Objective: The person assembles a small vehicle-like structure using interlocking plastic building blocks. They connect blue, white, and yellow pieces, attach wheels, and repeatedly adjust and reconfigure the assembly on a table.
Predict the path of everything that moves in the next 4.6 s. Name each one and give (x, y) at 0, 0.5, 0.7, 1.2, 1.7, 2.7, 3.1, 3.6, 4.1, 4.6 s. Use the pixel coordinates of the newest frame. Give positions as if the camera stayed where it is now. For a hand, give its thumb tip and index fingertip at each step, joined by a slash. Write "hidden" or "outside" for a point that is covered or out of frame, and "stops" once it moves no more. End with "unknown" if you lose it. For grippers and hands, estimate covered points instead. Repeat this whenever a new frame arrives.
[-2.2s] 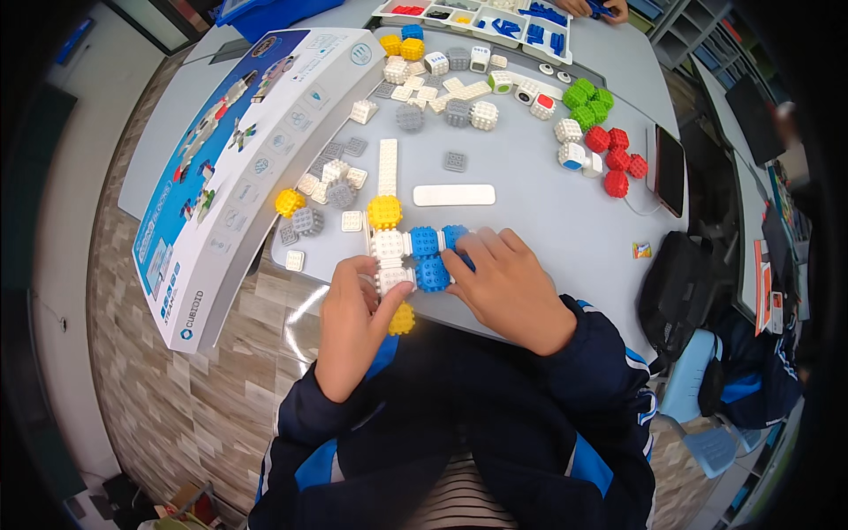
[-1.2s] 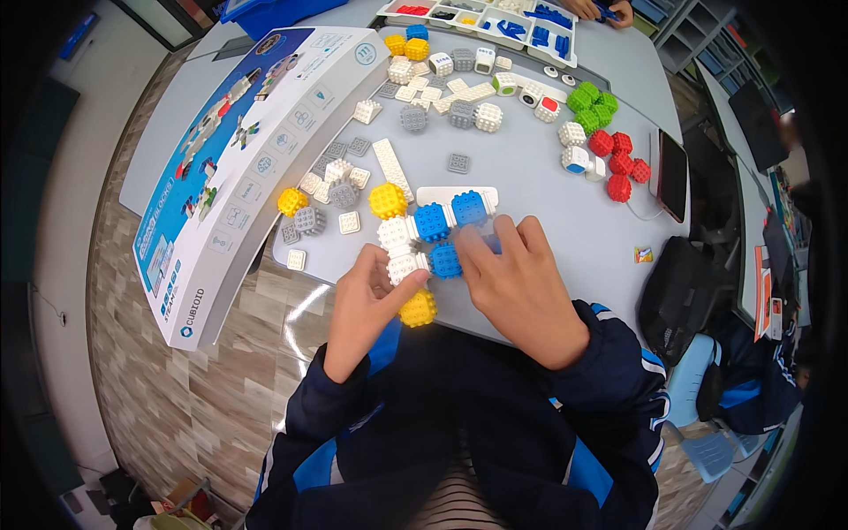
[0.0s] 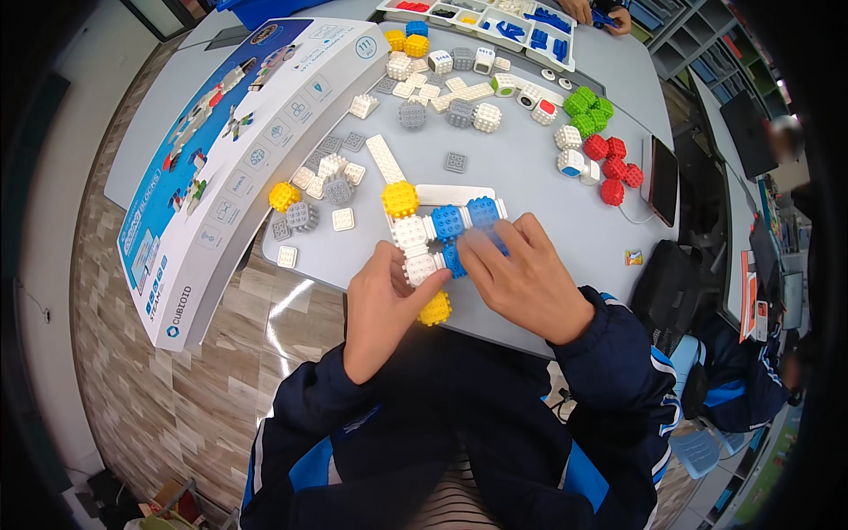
blue, white and yellow block assembly: (435, 245) (450, 237) (450, 244) (454, 245) (458, 240) (471, 271) (499, 289) (509, 291) stops
white and blue motor block with gray wheel: hidden hidden hidden hidden (514, 225) (533, 229) (542, 230) stops
gray and white wheel: hidden (536, 302) (536, 302) (536, 302) (536, 302) (590, 249) stops
left hand: (443, 273)/(406, 270) (449, 283)/(423, 269) (426, 286)/(418, 270) (433, 281)/(425, 275) (436, 287)/(426, 267) (440, 300)/(410, 234) (478, 327)/(441, 271) (451, 301)/(438, 258) (458, 216)/(468, 192) (465, 214)/(473, 192)
right hand: (487, 267)/(475, 245) (503, 250)/(491, 236) (505, 251)/(488, 236) (502, 252)/(485, 235) (535, 242)/(533, 205) (590, 271)/(595, 232) (574, 221)/(571, 201) (580, 192)/(573, 188) (581, 199)/(573, 194) (578, 177)/(583, 154)

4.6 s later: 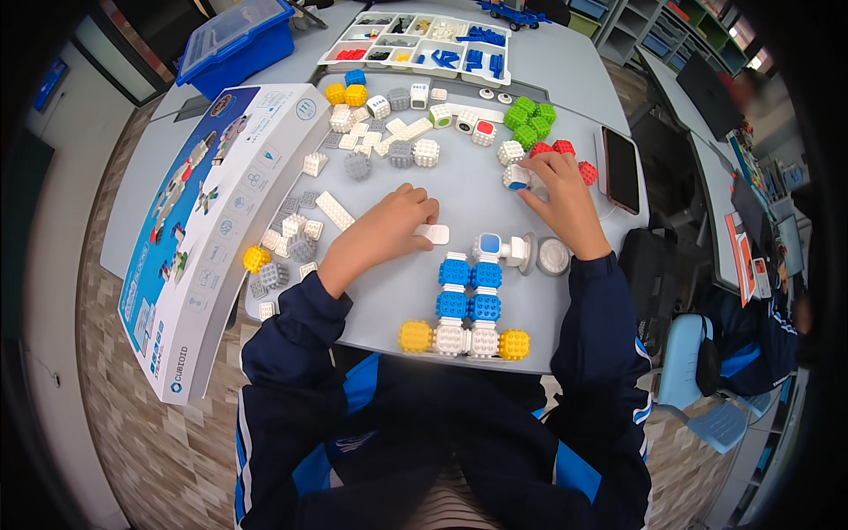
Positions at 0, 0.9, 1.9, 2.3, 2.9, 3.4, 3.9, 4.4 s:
white and blue motor block: (518, 178) (518, 178) (486, 187) (451, 217) (432, 212) stops
left hand: (425, 248)/(427, 226) (332, 242)/(324, 219) (481, 209)/(481, 171) (447, 235)/(459, 209) (437, 229)/(441, 200) (319, 243)/(308, 221) (328, 228)/(322, 213) (464, 240)/(480, 215)
right hand: (527, 189)/(527, 165) (510, 226)/(508, 211) (494, 206)/(486, 168) (489, 250)/(491, 234) (488, 254)/(487, 239) (490, 254)/(489, 238) (490, 251)/(489, 239) (494, 245)/(486, 237)

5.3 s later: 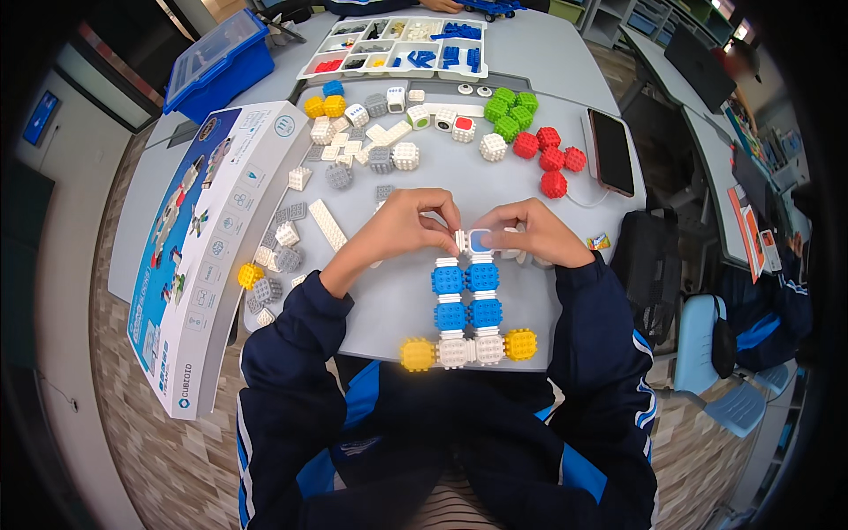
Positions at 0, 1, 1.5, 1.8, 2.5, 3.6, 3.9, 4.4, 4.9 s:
blue, white and yellow block assembly: (469, 323) (478, 327) (480, 326) (484, 335) (482, 339) (478, 330) stops
white and blue motor block: (398, 214) (398, 214) (398, 214) (398, 214) (398, 214) (447, 242) (450, 252) (440, 240) (448, 252)
small white square connector: (461, 241) (466, 249) (467, 246) (468, 254) (467, 262) (468, 249) stops
left hand: (453, 250)/(452, 231) (454, 247)/(459, 241) (457, 243)/(460, 234) (459, 249)/(460, 242) (450, 254)/(452, 256) (451, 262)/(455, 225) (452, 257)/(457, 234) (450, 257)/(447, 229) (445, 252)/(454, 240)

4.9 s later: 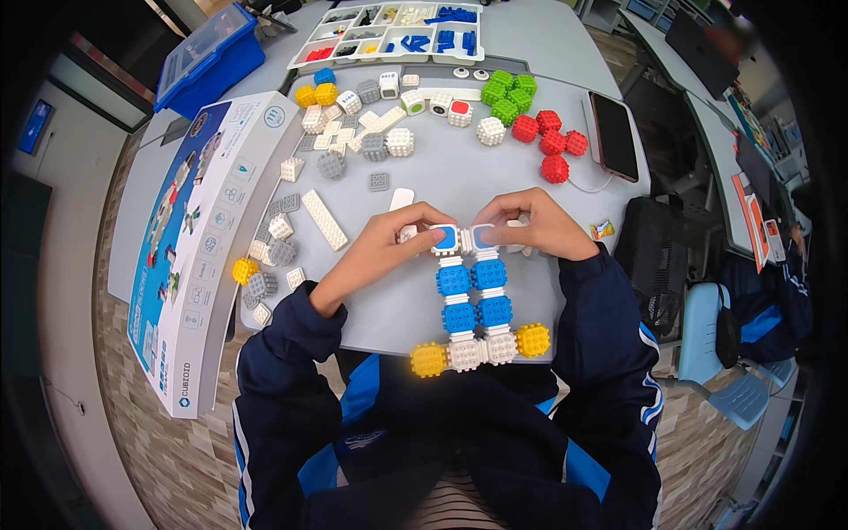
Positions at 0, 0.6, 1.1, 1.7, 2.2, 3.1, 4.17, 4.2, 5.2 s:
blue, white and yellow block assembly: (478, 323) (481, 324) (483, 324) (496, 317) (518, 329) (527, 338) (524, 335) (524, 335) (528, 302)
white and blue motor block with gray wheel: (494, 238) (495, 239) (495, 239) (485, 231) (485, 249) (483, 272) (472, 269) (471, 269) (476, 230)
white and blue motor block: (444, 240) (446, 242) (445, 243) (440, 250) (440, 283) (440, 318) (437, 322) (436, 325) (427, 280)
small white square connector: (465, 240) (467, 242) (467, 242) (461, 245) (464, 271) (465, 300) hidden hidden hidden
left hand: (443, 241)/(453, 228) (447, 242)/(455, 234) (448, 242)/(452, 237) (449, 256)/(445, 244) (457, 291)/(448, 278) (458, 323)/(467, 305) (462, 298)/(471, 297) (463, 291)/(471, 294) (472, 216)/(479, 255)
right hand: (483, 240)/(477, 230) (480, 239)/(479, 230) (482, 237)/(479, 230) (475, 233)/(474, 225) (503, 325)/(530, 271) (490, 358)/(502, 276) (488, 354)/(494, 274) (487, 354)/(492, 274) (481, 253)/(486, 264)

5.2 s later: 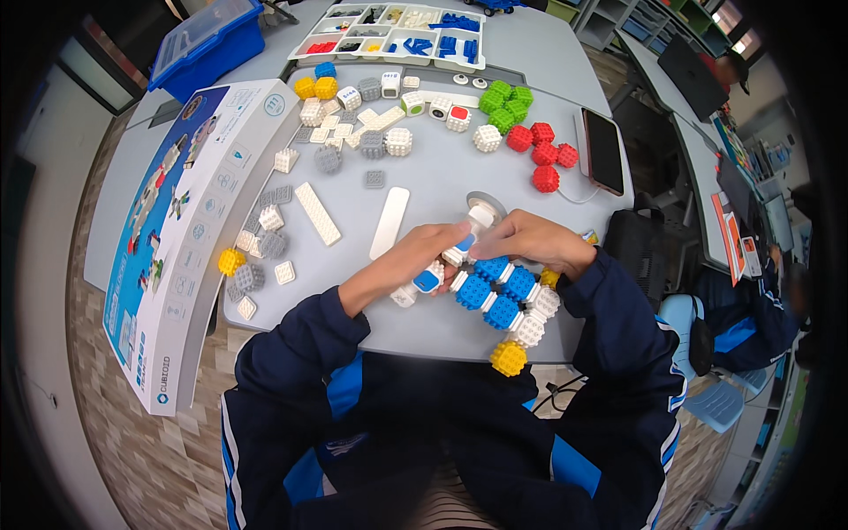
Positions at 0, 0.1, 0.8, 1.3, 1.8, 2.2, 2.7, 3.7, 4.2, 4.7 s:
blue, white and yellow block assembly: (514, 303) (517, 303) (520, 276) stops
white and blue motor block with gray wheel: (468, 232) (464, 229) (445, 209) (490, 211) (491, 222) (504, 211) (510, 217) (501, 223) (489, 235) (471, 383)
white and blue motor block: (425, 278) (419, 273) (403, 260) (421, 235) (431, 234) (438, 224) (456, 223) (448, 230) (433, 238) (408, 389)
small white square connector: hidden hidden hidden (461, 219) (458, 226) (474, 212) (478, 220) (469, 225) (454, 237) (432, 387)
left hand: (465, 219)/(468, 256) (461, 213)/(466, 255) (446, 199)/(435, 230) (481, 189)/(475, 209) (455, 172)/(463, 188) (447, 237)/(434, 208) (455, 236)/(467, 212) (459, 234)/(458, 224) (392, 158)/(452, 192) (392, 329)/(442, 327)
right hand: (472, 255)/(475, 265) (474, 249)/(474, 260) (479, 237)/(492, 227) (497, 209)/(493, 189) (493, 233)/(506, 205) (508, 221)/(519, 198) (513, 232)/(524, 202) (489, 239)/(515, 204) (521, 218)/(496, 215) (493, 393)/(437, 349)

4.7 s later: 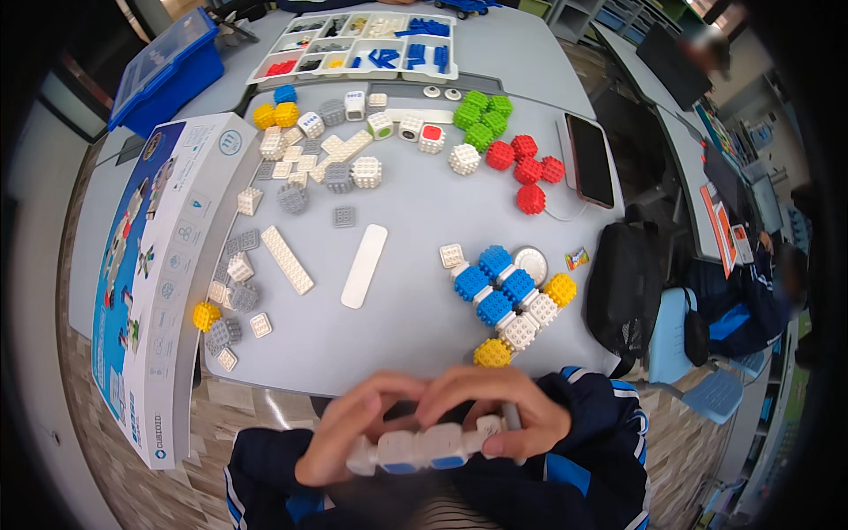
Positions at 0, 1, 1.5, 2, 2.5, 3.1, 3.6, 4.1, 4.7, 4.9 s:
white and blue motor block with gray wheel: (461, 441) (650, 365) (631, 319) (618, 298) (509, 399) (503, 394) (511, 410) (477, 440) (462, 442) (466, 432)
white and blue motor block: (398, 452) (630, 312) (603, 274) (583, 254) (450, 386) (445, 384) (451, 416) (417, 445) (402, 447) (405, 438)
gray and white wheel: (530, 265) (524, 230) (523, 221) (498, 198) (371, 357) (390, 367) (387, 418) (362, 444) (350, 446) (347, 442)
small white square connector: (421, 448) (638, 338) (614, 293) (597, 272) (473, 393) (470, 387) (477, 414) (440, 443) (424, 445) (428, 435)
left hand: (374, 396)/(428, 382) (526, 257)/(529, 231) (525, 235)/(533, 230) (479, 194)/(496, 173) (325, 321)/(401, 328) (354, 333)/(422, 341) (363, 388)/(423, 383) (359, 383)/(412, 414) (348, 390)/(403, 408) (347, 389)/(398, 398)
right hand: (484, 450)/(424, 406) (692, 359)/(656, 328) (668, 319)/(637, 293) (661, 293)/(623, 267) (556, 396)/(498, 388) (547, 406)/(496, 394) (563, 399)/(508, 414) (517, 434)/(464, 441) (494, 439)/(444, 439) (490, 421)/(441, 415)

